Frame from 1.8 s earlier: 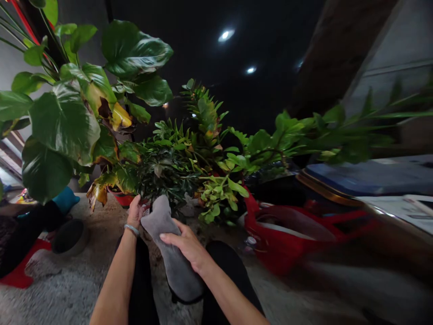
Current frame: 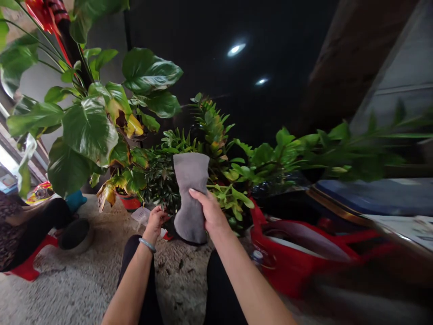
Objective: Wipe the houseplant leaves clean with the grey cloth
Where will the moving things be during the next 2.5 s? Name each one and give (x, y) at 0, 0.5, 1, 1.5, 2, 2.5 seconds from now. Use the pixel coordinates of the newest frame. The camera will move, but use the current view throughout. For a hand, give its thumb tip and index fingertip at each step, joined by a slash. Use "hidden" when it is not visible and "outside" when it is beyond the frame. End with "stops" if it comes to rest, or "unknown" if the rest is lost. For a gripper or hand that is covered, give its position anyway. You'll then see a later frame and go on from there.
grey cloth: (191, 197) (192, 218) (193, 227) (193, 247) (190, 247) hidden
left hand: (167, 215)/(165, 211) (165, 209)/(165, 209) (163, 208)/(163, 205) stops
right hand: (188, 194)/(189, 192) (188, 208)/(187, 205) (188, 214)/(187, 210) (186, 223)/(183, 221) (187, 218)/(184, 222) unknown

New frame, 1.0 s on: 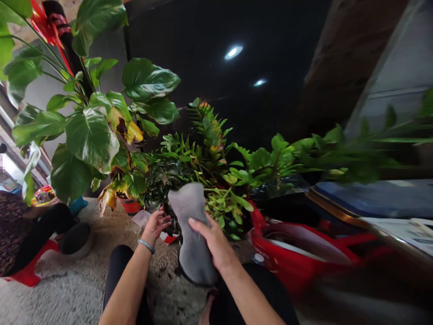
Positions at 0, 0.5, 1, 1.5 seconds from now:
grey cloth: (193, 233) (193, 253) (191, 253) hidden
right hand: (188, 220)/(187, 215) (186, 229)/(183, 227) (187, 224)/(185, 227) unknown

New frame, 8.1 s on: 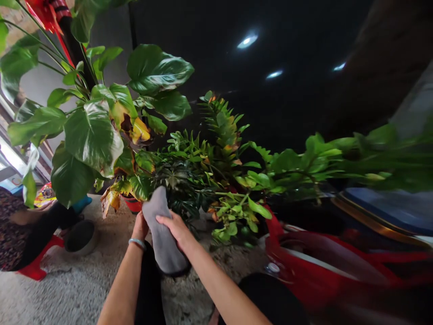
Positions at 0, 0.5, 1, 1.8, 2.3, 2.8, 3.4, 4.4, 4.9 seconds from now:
grey cloth: (162, 232) (163, 222) (165, 209) (180, 261) (195, 259) (194, 262) (192, 266) (193, 256) (189, 259)
right hand: (156, 217)/(156, 213) (159, 214)/(158, 210) (162, 210)/(162, 205) (173, 248)/(170, 239) (194, 233)/(191, 235) unknown

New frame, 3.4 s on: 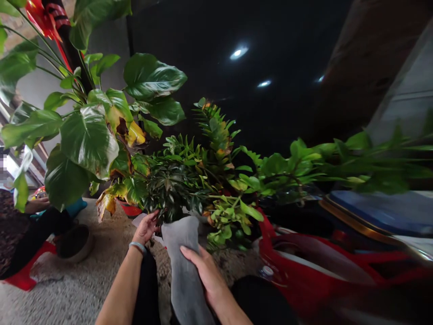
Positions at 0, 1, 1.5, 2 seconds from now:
grey cloth: (185, 268) (186, 258) (182, 261) (179, 257)
right hand: (182, 241)/(180, 239) (183, 231)/(181, 235) (178, 235)/(176, 237) (172, 239)/(171, 238)

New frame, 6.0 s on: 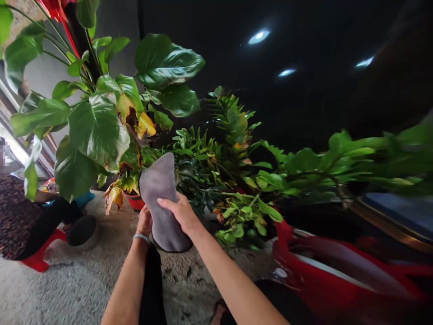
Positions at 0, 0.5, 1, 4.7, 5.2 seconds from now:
grey cloth: (163, 202) (190, 224) (220, 233) (175, 236) (187, 254)
right hand: (159, 203)/(158, 199) (185, 209)/(183, 207) (216, 212)/(213, 213) (167, 218)/(165, 215) (176, 236)/(175, 233)

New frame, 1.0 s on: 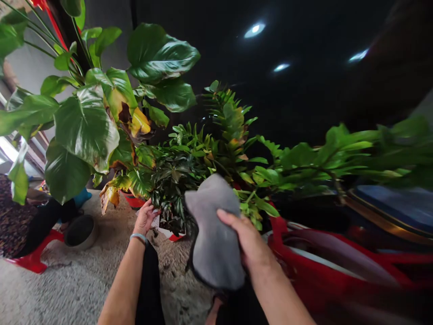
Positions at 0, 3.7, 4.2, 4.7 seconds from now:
grey cloth: (216, 232) (171, 236) (183, 254) (185, 256)
right hand: (212, 211)/(209, 212) (162, 219)/(161, 215) (172, 236)/(171, 233) (175, 241)/(173, 235)

